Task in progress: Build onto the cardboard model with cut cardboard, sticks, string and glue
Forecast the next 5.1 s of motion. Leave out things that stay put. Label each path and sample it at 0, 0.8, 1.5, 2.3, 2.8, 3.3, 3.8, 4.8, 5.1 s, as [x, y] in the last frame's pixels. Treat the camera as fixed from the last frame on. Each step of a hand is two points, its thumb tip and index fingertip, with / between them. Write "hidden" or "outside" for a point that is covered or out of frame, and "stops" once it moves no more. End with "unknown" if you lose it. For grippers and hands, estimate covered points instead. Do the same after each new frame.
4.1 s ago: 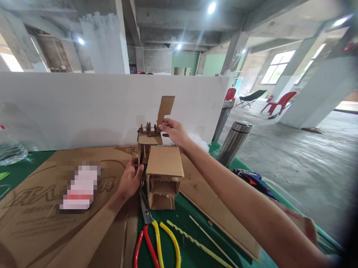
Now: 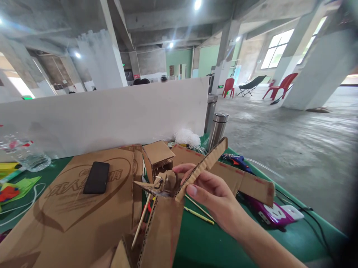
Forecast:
cardboard tower model with pulley wheels: hidden hidden [180, 236] [190, 232] [180, 222] [170, 218] [161, 212] [203, 215] [202, 216]
notched cardboard blade: [202, 167] [190, 159] [183, 156] [193, 153] [173, 150] [150, 149] [140, 147] [226, 151] [219, 150]
yellow pencil with purple dots: [199, 216] [199, 216] [199, 216] [228, 206] [236, 203] [238, 217] [189, 221] [257, 239] [266, 244]
right hand: [188, 185]/[177, 173] [180, 182]/[182, 186] [170, 186]/[176, 190] [197, 214]/[194, 219] [240, 217]/[229, 207] unknown

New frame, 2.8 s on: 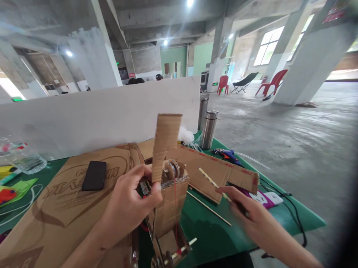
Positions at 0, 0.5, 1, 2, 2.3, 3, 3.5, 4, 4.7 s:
cardboard tower model with pulley wheels: [169, 208] [161, 206] [153, 201] [189, 201] [187, 202] [173, 188] [172, 179] [175, 179] [175, 178]
notched cardboard blade: [164, 146] [143, 146] [133, 145] [208, 145] [203, 145] [191, 135] [185, 130] [192, 129] [187, 129]
yellow pencil with purple dots: [223, 192] [215, 198] [177, 205] [233, 216] [239, 219] [252, 206] [237, 185] [240, 186] [222, 190]
left hand: [154, 184]/[153, 187] [142, 180]/[140, 184] [135, 180]/[132, 183] [191, 181]/[190, 187] [183, 186]/[191, 186] [186, 169]/[187, 154] [183, 160]/[176, 149] [187, 163]/[197, 154] [188, 163]/[197, 151]
right hand: [225, 203]/[216, 196] [275, 225]/[201, 195] [161, 188]/[150, 190] [197, 181]/[199, 180] [198, 182]/[198, 189] [194, 165]/[192, 174] [190, 156]/[189, 164] [191, 156]/[187, 160] [211, 169]/[205, 172]

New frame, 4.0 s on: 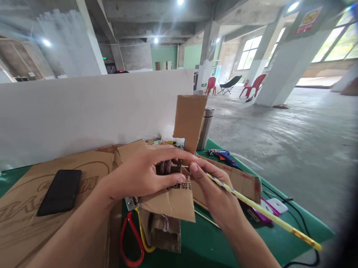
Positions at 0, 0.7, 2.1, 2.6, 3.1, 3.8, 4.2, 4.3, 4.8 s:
notched cardboard blade: [190, 128] [184, 129] [181, 129] [180, 129] [180, 129] [171, 124] [176, 126] [176, 125] [172, 121]
yellow pencil with purple dots: [260, 210] [239, 220] [240, 217] [242, 219] [243, 220] [241, 225] [274, 234] [273, 235] [275, 248]
left hand: [185, 177]/[199, 164] [187, 178]/[198, 160] [184, 176]/[195, 160] [183, 175]/[194, 159] [183, 176]/[193, 159] [185, 169]/[194, 144] [190, 173]/[197, 153] [190, 167]/[198, 149] [183, 158]/[195, 149]
right hand: [190, 165]/[184, 170] [223, 189]/[213, 194] [199, 181]/[203, 191] [202, 184]/[208, 195] [211, 188]/[211, 194] [206, 188]/[198, 185] [219, 183]/[207, 170] [215, 182]/[203, 167] [209, 182]/[194, 174]

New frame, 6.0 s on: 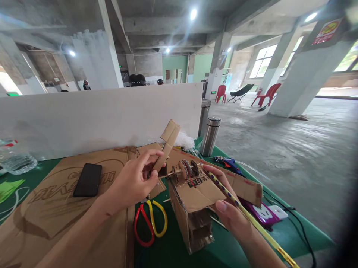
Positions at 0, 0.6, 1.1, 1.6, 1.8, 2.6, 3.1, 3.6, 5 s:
cardboard tower model with pulley wheels: [193, 203] [192, 203] [189, 187] [181, 173] stops
notched cardboard blade: [166, 145] [171, 146] [152, 155] [156, 180] [158, 186] [188, 239] [187, 232] [177, 244] [176, 245]
yellow pencil with purple dots: [249, 217] [245, 219] [235, 213] [210, 186] [210, 188] [229, 240] outside [218, 231] [214, 228]
left hand: [156, 171]/[164, 157] [162, 176]/[168, 161] [157, 184]/[156, 167] [161, 214]/[161, 193] [162, 222]/[163, 201] [159, 253]/[170, 243] [165, 245]/[170, 235] [167, 252]/[170, 251] [167, 251]/[168, 253]
right hand: [217, 198]/[205, 169] [214, 198]/[203, 168] [206, 187]/[210, 164] [189, 169]/[195, 152] [189, 172]/[198, 154] [207, 207]/[204, 197] [208, 232]/[196, 232] [174, 219]/[187, 240] [177, 221]/[192, 238]

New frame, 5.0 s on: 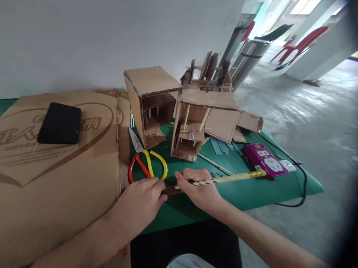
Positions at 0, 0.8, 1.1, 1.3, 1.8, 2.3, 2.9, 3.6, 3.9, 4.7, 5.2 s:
notched cardboard blade: [172, 191] [171, 190] [171, 190] [171, 191] [171, 190] [171, 190] [171, 190] [193, 196] [179, 193] [97, 211] [129, 161]
yellow pencil with purple dots: [221, 179] [221, 180] [222, 179] [222, 181] [221, 179] [222, 179] [219, 179] [228, 180] [221, 180] stops
scissors with red and yellow handles: [144, 159] [144, 159] [144, 159] [144, 159] [144, 159] [144, 159] [144, 159] [144, 159] [144, 159] [138, 160] [161, 185]
left hand: [163, 196]/[163, 197] [162, 195]/[164, 196] [162, 195]/[162, 196] [162, 195]/[162, 197] [162, 194]/[162, 196] [162, 195]/[163, 197] [161, 195]/[163, 197] [158, 194]/[163, 193] [146, 199]/[150, 196] [30, 259]/outside [94, 225]/[78, 228]
right hand: [176, 172]/[193, 188] [177, 173]/[194, 190] [178, 172]/[195, 189] [177, 170]/[192, 187] [176, 172]/[193, 187] [177, 172]/[193, 188] [177, 175]/[195, 191] [224, 157]/[209, 148] [218, 157]/[200, 149] [141, 176]/[145, 164] [177, 198]/[169, 191]

